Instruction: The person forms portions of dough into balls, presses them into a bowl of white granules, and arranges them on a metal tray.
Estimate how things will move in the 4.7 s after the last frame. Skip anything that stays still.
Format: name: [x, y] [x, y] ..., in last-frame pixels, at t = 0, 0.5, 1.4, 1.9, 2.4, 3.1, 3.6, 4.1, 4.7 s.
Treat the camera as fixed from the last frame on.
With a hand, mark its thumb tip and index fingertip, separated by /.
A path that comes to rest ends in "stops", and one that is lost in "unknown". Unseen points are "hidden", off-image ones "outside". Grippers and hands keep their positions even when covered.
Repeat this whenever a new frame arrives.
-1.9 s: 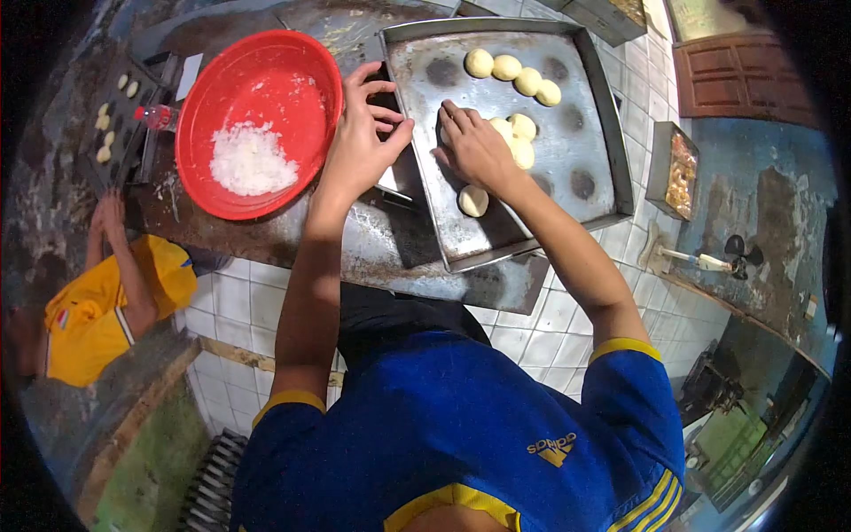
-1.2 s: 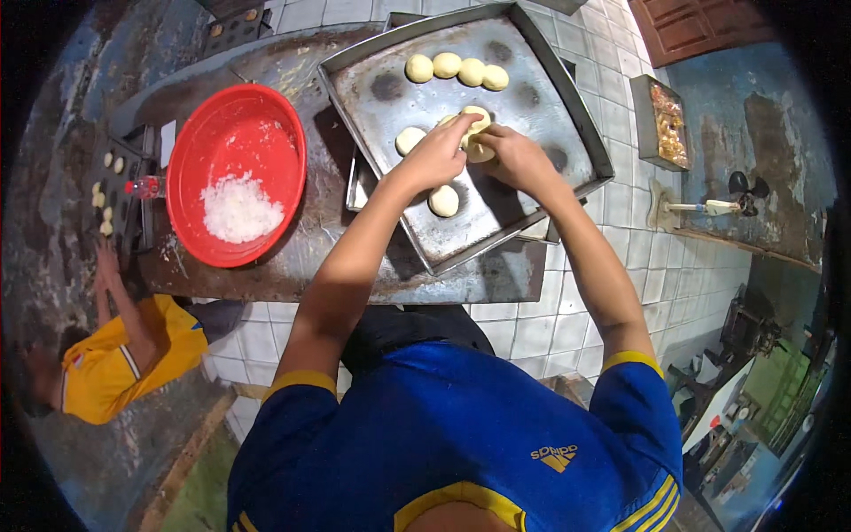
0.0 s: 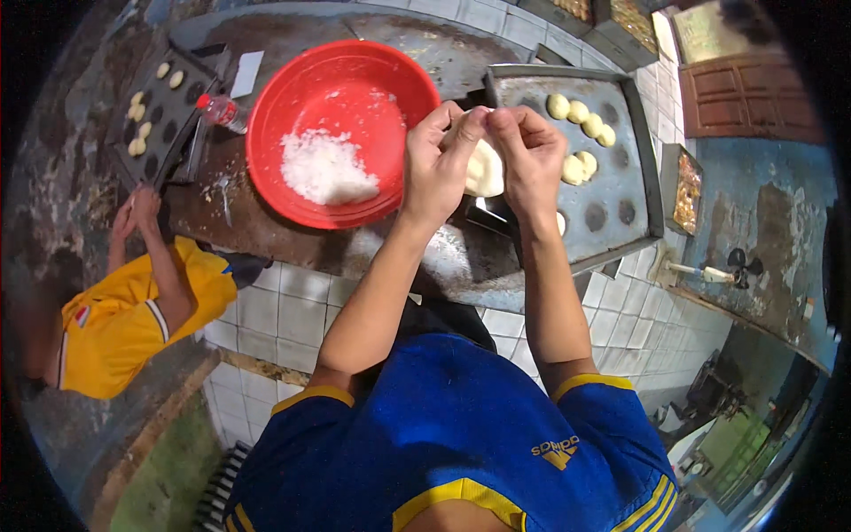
pale dough ball: [481, 168] [333, 198] [265, 213] [273, 208] [294, 207] [441, 212] [547, 244] [568, 224] [619, 224]
left hand: [476, 111]/[480, 140] [345, 203]/[332, 183] [279, 208]/[274, 202] [285, 208]/[282, 197] [303, 212]/[294, 200] [455, 236]/[459, 198] [550, 239]/[558, 232] [588, 229]/[583, 217] [654, 243]/[651, 214]
right hand: [494, 111]/[483, 118] [317, 145]/[330, 147] [385, 163]/[388, 160] [395, 180]/[396, 174] [351, 195]/[343, 191] [448, 250]/[432, 185] [538, 284]/[560, 209] [603, 249]/[618, 203] [614, 252]/[609, 217]

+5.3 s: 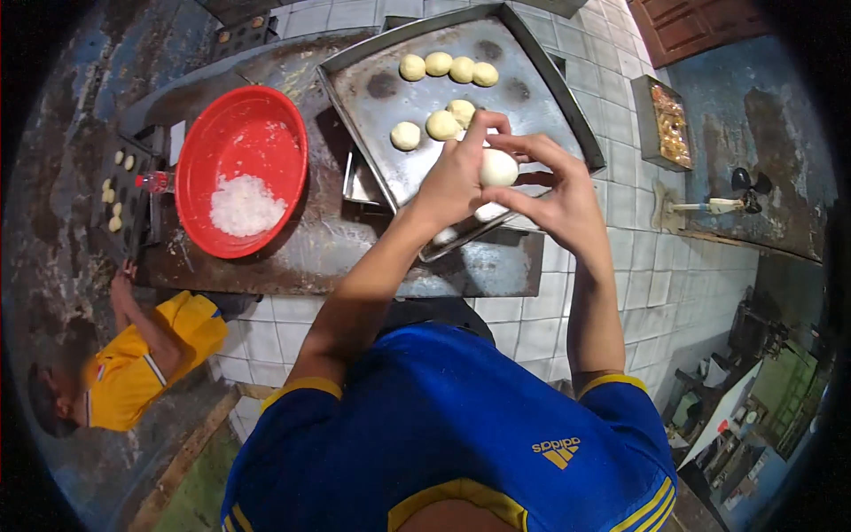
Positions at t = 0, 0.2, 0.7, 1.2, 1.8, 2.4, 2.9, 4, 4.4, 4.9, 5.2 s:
pale dough ball: [460, 113] [460, 113] [460, 113] [460, 113] [477, 114] [363, 123] [173, 228] [203, 237] [202, 204] [170, 215] [169, 216]
left hand: [514, 177]/[503, 129] [509, 180]/[507, 125] [515, 178]/[516, 150] [516, 185]/[520, 150] [452, 143]/[443, 118] [330, 89]/[375, 114] [201, 197]/[203, 183] [214, 237]/[210, 224] [217, 209]/[213, 190] [189, 225]/[201, 193] [183, 210]/[201, 185]
right hand: [488, 198]/[494, 143] [503, 173]/[508, 147] [561, 172]/[572, 155] [563, 114]/[556, 105] [485, 115]/[479, 112] [361, 108]/[373, 117] [144, 222]/[158, 228] [231, 199]/[228, 202] [188, 242]/[163, 196] [181, 223]/[185, 189] [183, 239]/[161, 190]

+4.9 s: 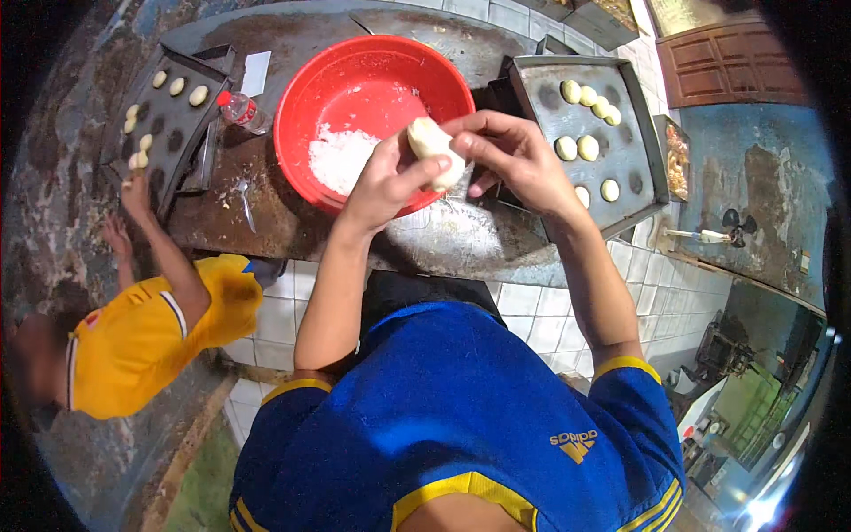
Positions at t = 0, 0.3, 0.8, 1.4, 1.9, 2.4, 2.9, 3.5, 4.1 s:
pale dough ball: [436, 152] [450, 153] [534, 146] [650, 166] [711, 208] [693, 198] [648, 188] hidden hidden
left hand: [447, 172]/[453, 139] [447, 152]/[458, 131] [503, 132]/[499, 119] [650, 165]/[632, 137] [716, 223]/[718, 195] [678, 200]/[694, 179] [638, 177]/[650, 156] [633, 199]/[640, 176] [647, 189]/[648, 168]
right hand: [453, 167]/[446, 127] [450, 188]/[441, 113] [527, 167]/[539, 122] [651, 172]/[635, 161] [684, 206]/[689, 187] [691, 223]/[693, 201] [639, 193]/[642, 178] [689, 245]/[687, 237] [698, 241]/[693, 230]

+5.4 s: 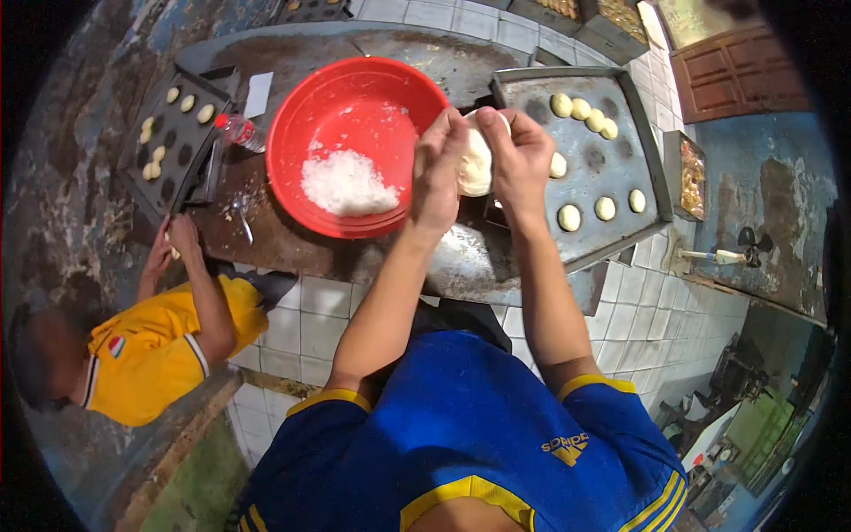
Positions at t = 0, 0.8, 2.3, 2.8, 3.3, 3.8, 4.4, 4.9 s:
pale dough ball: [476, 156] [272, 219] [373, 164] [378, 155] [383, 149] [516, 154] [610, 171] [602, 164]
left hand: [448, 113]/[465, 138] [288, 221]/[279, 211] [371, 183]/[379, 158] [347, 150]/[375, 144] [371, 140]/[384, 127] [574, 169]/[570, 130] [636, 185]/[636, 142] [583, 156]/[576, 109]
right hand: [480, 113]/[473, 126] [376, 195]/[381, 182] [374, 165]/[372, 145] [368, 171]/[369, 131] [386, 167]/[380, 123] [522, 162]/[520, 135] [645, 204]/[646, 180] [585, 167]/[587, 144]

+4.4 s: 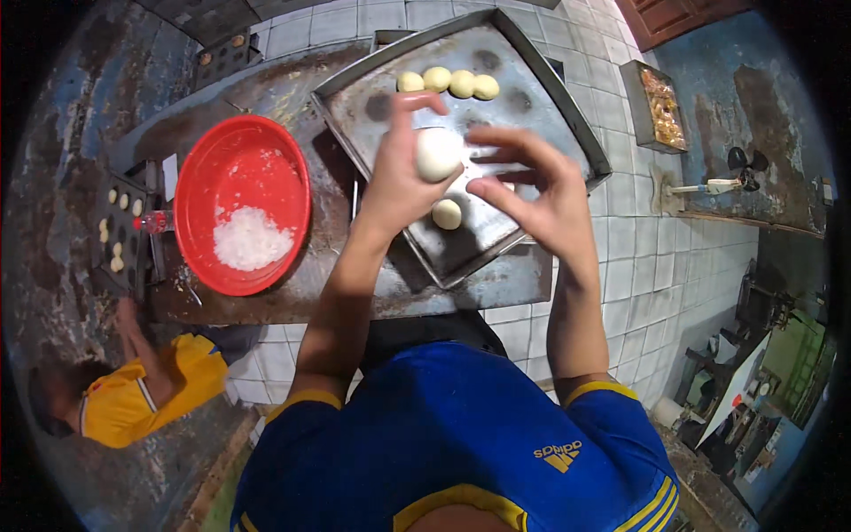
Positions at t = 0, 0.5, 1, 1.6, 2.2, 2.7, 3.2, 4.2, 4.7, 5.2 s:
pale dough ball: [439, 154] [458, 139] [470, 130] stops
pale dough ball: [485, 88] [485, 88] [485, 88] [446, 123] [203, 228] [195, 290] [205, 290] [183, 282] [175, 296] [150, 279]
left hand: [466, 163]/[435, 107] [442, 137]/[416, 86] [465, 115]/[466, 80] [422, 94]/[447, 116] [181, 209]/[194, 213] [203, 284]/[205, 275] [217, 289]/[219, 279] [215, 290]/[212, 256] [191, 270]/[204, 257] [167, 257]/[159, 240]
right hand: [466, 191]/[467, 154] [461, 145]/[457, 117] [477, 100]/[476, 78] [445, 138]/[448, 124] [184, 190]/[198, 203] [288, 237]/[293, 222] [287, 229]/[288, 224] [193, 287]/[189, 260] [186, 311]/[164, 277] [186, 267]/[186, 241]

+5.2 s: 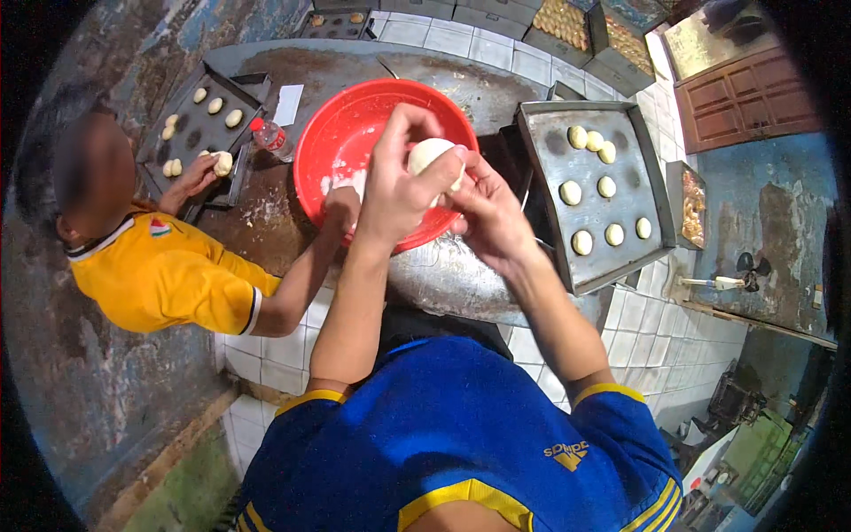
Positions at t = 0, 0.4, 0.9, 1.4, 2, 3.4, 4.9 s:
pale dough ball: [435, 162] [593, 186] [656, 203] [638, 177] hidden [633, 173] [633, 173]
pale dough ball: [606, 152] [606, 152] [606, 152] [606, 152] [606, 152] [526, 152] [351, 182]
left hand: [461, 155]/[445, 134] [625, 214]/[611, 154] [654, 215]/[657, 177] [632, 172]/[632, 142] [632, 189]/[633, 166] [508, 124]/[508, 144] [384, 191]/[371, 174]
right hand: [454, 179]/[446, 156] [588, 210]/[578, 185] [664, 219]/[668, 193] [632, 181]/[637, 169] [683, 190]/[681, 181] [533, 120]/[521, 128] [385, 189]/[350, 176]

